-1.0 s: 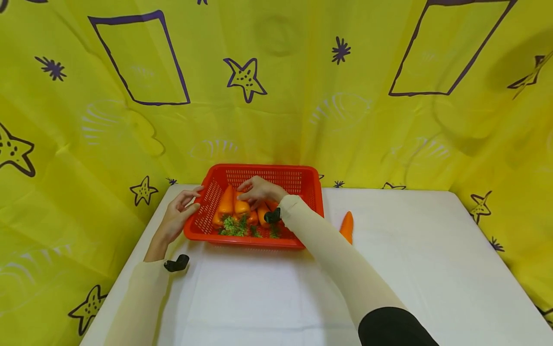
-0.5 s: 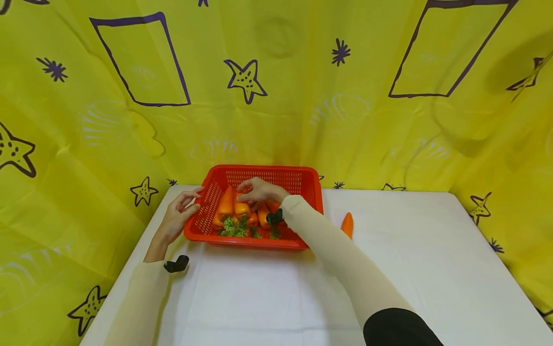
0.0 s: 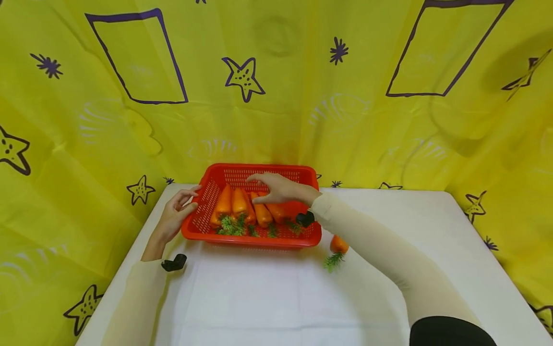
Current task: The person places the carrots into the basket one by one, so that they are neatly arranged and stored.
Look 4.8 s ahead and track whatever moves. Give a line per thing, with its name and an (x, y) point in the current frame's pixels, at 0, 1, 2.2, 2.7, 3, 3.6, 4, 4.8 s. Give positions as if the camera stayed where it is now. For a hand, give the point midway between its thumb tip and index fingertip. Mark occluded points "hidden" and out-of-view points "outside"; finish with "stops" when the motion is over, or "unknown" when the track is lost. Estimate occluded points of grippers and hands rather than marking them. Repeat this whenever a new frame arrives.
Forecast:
orange carrot with green leaves: (340, 244) (340, 244) (340, 244) (340, 234) (338, 234) (336, 233) (338, 234) (362, 222)
right hand: (253, 192) (338, 204) (347, 222) (341, 226) (338, 226) (338, 226) (338, 227) (358, 214)

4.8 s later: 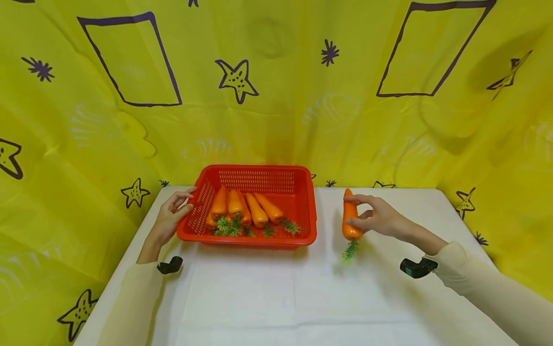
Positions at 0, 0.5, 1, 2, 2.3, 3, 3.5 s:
orange carrot with green leaves: (350, 216) (363, 201) (351, 200) (275, 187) (264, 192) (254, 200) (250, 203)
right hand: (351, 212) (365, 197) (354, 196) (273, 183) (261, 188) (248, 195) (246, 198)

